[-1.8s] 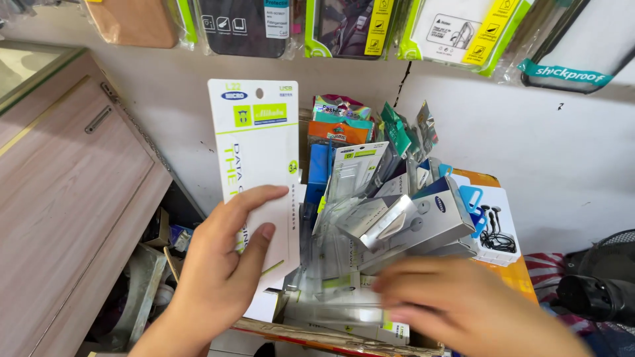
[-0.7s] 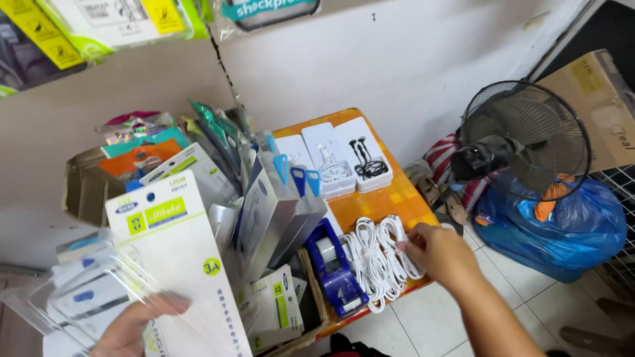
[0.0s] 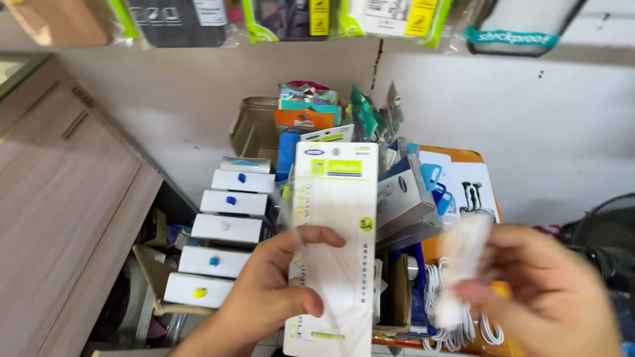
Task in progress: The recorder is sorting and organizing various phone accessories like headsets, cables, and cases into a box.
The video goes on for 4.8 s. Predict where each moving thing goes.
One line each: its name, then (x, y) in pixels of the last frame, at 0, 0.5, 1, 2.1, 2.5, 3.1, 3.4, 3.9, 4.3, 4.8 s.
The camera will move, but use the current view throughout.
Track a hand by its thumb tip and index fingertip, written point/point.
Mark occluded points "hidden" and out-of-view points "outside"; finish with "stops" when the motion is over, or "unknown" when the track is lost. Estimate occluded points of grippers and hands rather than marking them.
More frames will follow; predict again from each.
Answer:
white and green cable backing card: (334, 248) (301, 241) (271, 271) (267, 296) (281, 256) (275, 259) (281, 258) (260, 250) (205, 209) (227, 234)
coiled white USB cable: (459, 270) (299, 247) (417, 202) (407, 221) (407, 128) (333, 158) (306, 179) (258, 278) (210, 222) (228, 232)
clear plastic blister shell: (322, 258) (299, 252) (424, 200) (409, 217) (407, 128) (337, 142) (307, 166) (258, 275) (208, 224) (228, 236)
left hand: (318, 311)/(340, 248) (283, 282)/(306, 228) (230, 318)/(252, 213) (198, 353)/(257, 236) (240, 312)/(248, 199) (244, 306)/(241, 198) (247, 308)/(241, 201) (219, 248)/(223, 181) (180, 191)/(181, 139) (206, 210)/(202, 190)
right hand: (462, 290)/(461, 238) (312, 323)/(290, 242) (461, 223)/(447, 190) (436, 204)/(412, 173) (402, 185)/(379, 106) (316, 202)/(317, 146) (284, 234)/(330, 96) (262, 294)/(243, 218) (345, 253)/(361, 194) (539, 310)/(535, 306)

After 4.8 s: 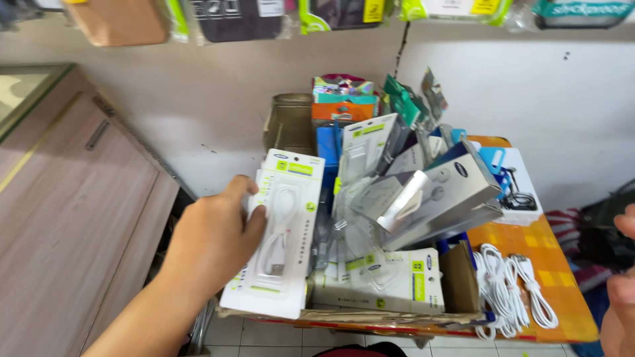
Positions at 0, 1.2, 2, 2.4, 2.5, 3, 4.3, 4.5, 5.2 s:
coiled white USB cable: (279, 231) (291, 235) stops
white and green cable backing card: (387, 282) (387, 282) (387, 282) (387, 282) (387, 282) (387, 282) (380, 266) (379, 263) (308, 281)
coiled white USB cable: (533, 291) (523, 299) (590, 262) (514, 295) (435, 324) (451, 326) (558, 287) (550, 273) (549, 201)
clear plastic blister shell: hidden hidden (354, 276) (372, 319) (367, 317) (422, 322) (561, 294) (555, 281) (538, 197)
left hand: (262, 209)/(255, 190) (407, 317)/(387, 258) (314, 330)/(331, 287) (332, 340)/(328, 347) (337, 348)/(334, 352) (377, 324)/(355, 297) (407, 308)/(420, 271) (368, 258)/(377, 236) (230, 233)/(253, 206)
right hand: (608, 287)/(604, 282) (511, 290)/(528, 281) (603, 258)/(588, 251) (524, 350)/(513, 316) (460, 356)/(447, 322) (465, 330)/(446, 288) (519, 300)/(550, 261) (515, 289)/(546, 249) (558, 218)/(590, 152)

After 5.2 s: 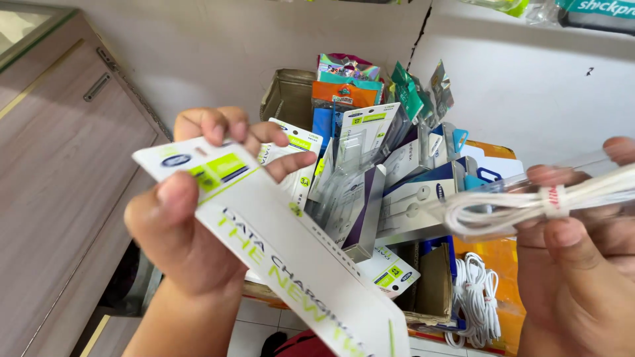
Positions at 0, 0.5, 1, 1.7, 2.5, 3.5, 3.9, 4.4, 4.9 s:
white and green cable backing card: (293, 159) (293, 159) (293, 159) (293, 159) (293, 159) (289, 221) (274, 204) (200, 81) (289, 104)
coiled white USB cable: (273, 207) (273, 207) (273, 207) hidden hidden (289, 220) (274, 212) (221, 90) (295, 112)
clear plastic blister shell: (269, 213) (269, 213) (269, 213) (269, 213) hidden (290, 226) (275, 216) (220, 91) (296, 112)
white and green cable backing card: (278, 253) (319, 264) (329, 271) (327, 261) (303, 252) (283, 50) (294, 93) (315, 100) (315, 100)
coiled white USB cable: (551, 201) (404, 176) (371, 189) (343, 165) (304, 316) (298, 59) hidden hidden hidden
clear plastic blister shell: (541, 198) (390, 187) (367, 196) (340, 176) (306, 294) (298, 59) hidden hidden hidden
left hand: (187, 181)/(224, 161) (288, 164)/(372, 130) (316, 175)/(401, 155) (294, 159)/(380, 132) (256, 139)/(316, 72) (299, 173)/(277, 150) (293, 179)/(271, 105) (195, 72)/(182, 56) (305, 113)/(301, 76)
right hand: (558, 222)/(608, 156) (438, 171)/(373, 159) (382, 200)/(362, 167) (337, 208)/(311, 87) (323, 316)/(280, 255) (294, 86)/outside (318, 121)/(296, 47) (370, 137)/(355, 120) (359, 179)/(329, 161)

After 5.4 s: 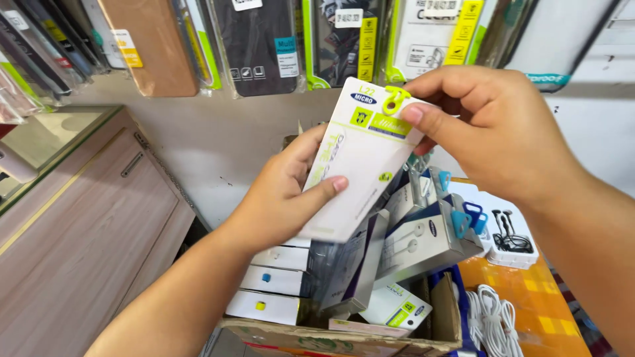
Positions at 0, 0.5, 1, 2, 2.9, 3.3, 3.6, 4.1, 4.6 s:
cable backing card with green hook: (359, 159) (358, 175) (248, 192) (389, 259) (406, 299) (379, 315) (358, 322) (351, 304) (345, 322)
clear plastic blister shell: hidden hidden hidden (358, 194) (415, 230) (401, 247) (396, 275) (477, 200) (493, 254)
coiled white USB cable: (501, 322) (501, 322) (501, 322) (501, 322) (457, 205) (401, 249) (385, 294) (487, 206) (493, 262)
left hand: (343, 178)/(350, 134) (338, 185)/(295, 89) (241, 205)/(180, 107) (364, 229)/(374, 238) (405, 237)/(418, 273) (388, 255)/(403, 275) (388, 284)/(384, 304) (360, 295)/(371, 301) (337, 329)/(393, 233)
right hand: (408, 116)/(398, 104) (422, 291)/(416, 276) (348, 234)/(344, 221) (542, 292)/(560, 287) (451, 207)/(473, 136) (399, 245)/(415, 177) (429, 312)/(385, 266) (525, 189)/(498, 193) (478, 221)/(517, 240)

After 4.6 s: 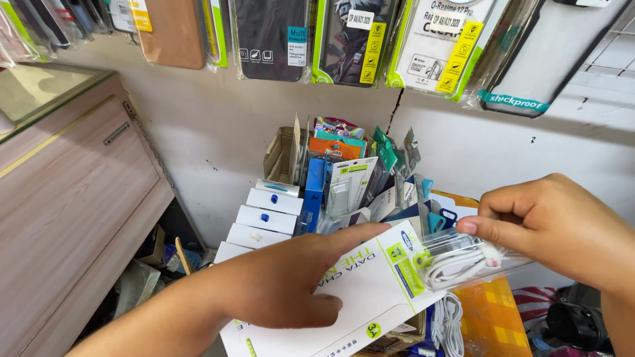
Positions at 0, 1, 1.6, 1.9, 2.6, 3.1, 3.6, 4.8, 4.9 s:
cable backing card with green hook: (337, 302) (357, 312) (345, 311) (351, 311) (383, 259) (380, 231) (349, 105) (302, 170) (302, 170)
clear plastic blister shell: (471, 258) (406, 297) (462, 272) (453, 279) (440, 193) (374, 256) (339, 126) hidden hidden
coiled white USB cable: (471, 263) (411, 297) (462, 274) (453, 281) (445, 198) (374, 259) (342, 124) hidden hidden
left hand: (330, 307)/(387, 226) (360, 282)/(413, 224) (341, 288)/(406, 233) (345, 288)/(407, 238) (377, 249)/(406, 191) (361, 215)/(372, 165) (315, 115)/(326, 97) (348, 184)/(338, 163) (341, 188)/(334, 168)
right hand: (461, 226)/(493, 247) (398, 249)/(447, 238) (446, 230)/(499, 229) (440, 236)/(493, 230) (428, 200)/(483, 142) (368, 271)/(397, 208) (441, 238)/(458, 197) (454, 289)/(455, 262) (467, 296)/(469, 269)

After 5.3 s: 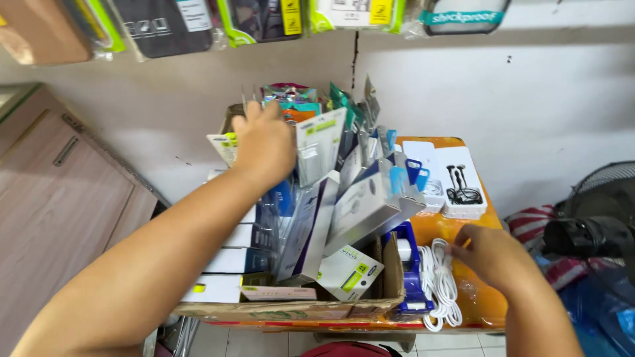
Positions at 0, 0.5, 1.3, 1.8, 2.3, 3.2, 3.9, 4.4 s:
clear plastic blister shell: (310, 162) (283, 121) (391, 269) (430, 249) (545, 187) (521, 150) (488, 154) (432, 211)
coiled white USB cable: (444, 283) (441, 281) hidden (372, 272) (534, 195) (488, 167) (417, 179) hidden
white and green cable backing card: (319, 144) (319, 144) (319, 144) (319, 144) (327, 145) (365, 285) (363, 283) (360, 271)
left hand: (286, 143)/(287, 140) (250, 104)/(254, 99) (301, 256)/(309, 257) (343, 240)/(355, 207) (310, 121)/(310, 119) (397, 199)/(436, 181) (378, 196)/(415, 149) (376, 188)/(407, 134)
right hand: (444, 247)/(459, 246) (438, 272)/(451, 255) (420, 261)/(405, 240) (446, 270)/(445, 232) (530, 204)/(551, 180) (530, 173)/(570, 79) (481, 183)/(546, 68) (417, 250)/(448, 125)

